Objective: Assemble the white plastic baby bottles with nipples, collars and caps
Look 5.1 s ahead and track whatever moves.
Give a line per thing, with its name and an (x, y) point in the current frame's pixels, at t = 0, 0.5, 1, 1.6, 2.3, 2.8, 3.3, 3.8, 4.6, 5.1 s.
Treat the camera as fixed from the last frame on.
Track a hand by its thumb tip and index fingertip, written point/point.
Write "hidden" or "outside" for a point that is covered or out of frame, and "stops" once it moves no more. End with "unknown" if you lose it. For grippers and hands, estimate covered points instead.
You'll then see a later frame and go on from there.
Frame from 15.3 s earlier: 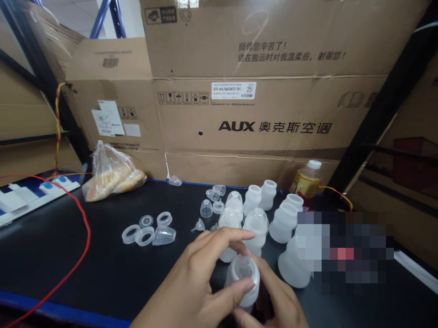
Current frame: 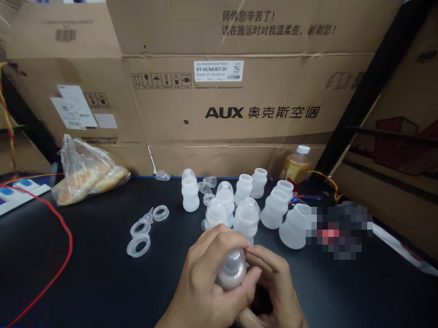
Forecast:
clear dome bottle cap: (231, 264) (232, 266) (232, 261) (230, 266) (224, 254) (231, 261) (232, 265) (234, 267) (233, 266) (225, 258)
clear silicone nipple with collar: (231, 267) (232, 269) (232, 266) (229, 269) (226, 262) (228, 265) (230, 266) (232, 269) (232, 267) (225, 260)
left hand: (248, 265)/(252, 253) (249, 253)/(254, 258) (249, 253)/(250, 257) (251, 285)/(249, 236) (251, 271)/(237, 223) (247, 271)/(252, 236) (246, 272)/(256, 248) (242, 265)/(253, 247) (238, 266)/(248, 252) (237, 293)/(222, 229)
right hand: (233, 285)/(242, 252) (229, 291)/(243, 252) (229, 293)/(241, 256) (231, 287)/(239, 254) (220, 293)/(236, 258) (231, 285)/(242, 254) (236, 287)/(240, 252) (234, 287)/(241, 252) (231, 288)/(238, 253) unknown

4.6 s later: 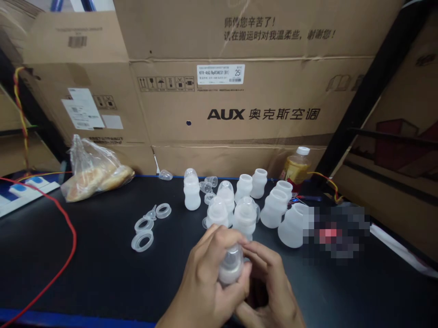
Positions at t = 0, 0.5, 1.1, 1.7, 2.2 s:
white plastic baby bottle: (231, 272) (224, 269) (218, 276) (193, 266) (182, 229)
clear dome bottle cap: (231, 260) (224, 253) (218, 258) (191, 245) (180, 209)
clear silicone nipple with collar: (231, 262) (224, 255) (218, 261) (191, 248) (180, 212)
left hand: (237, 261)/(246, 247) (235, 285)/(222, 227) (241, 279)/(218, 249) (201, 259)/(190, 239) (187, 227)/(178, 225)

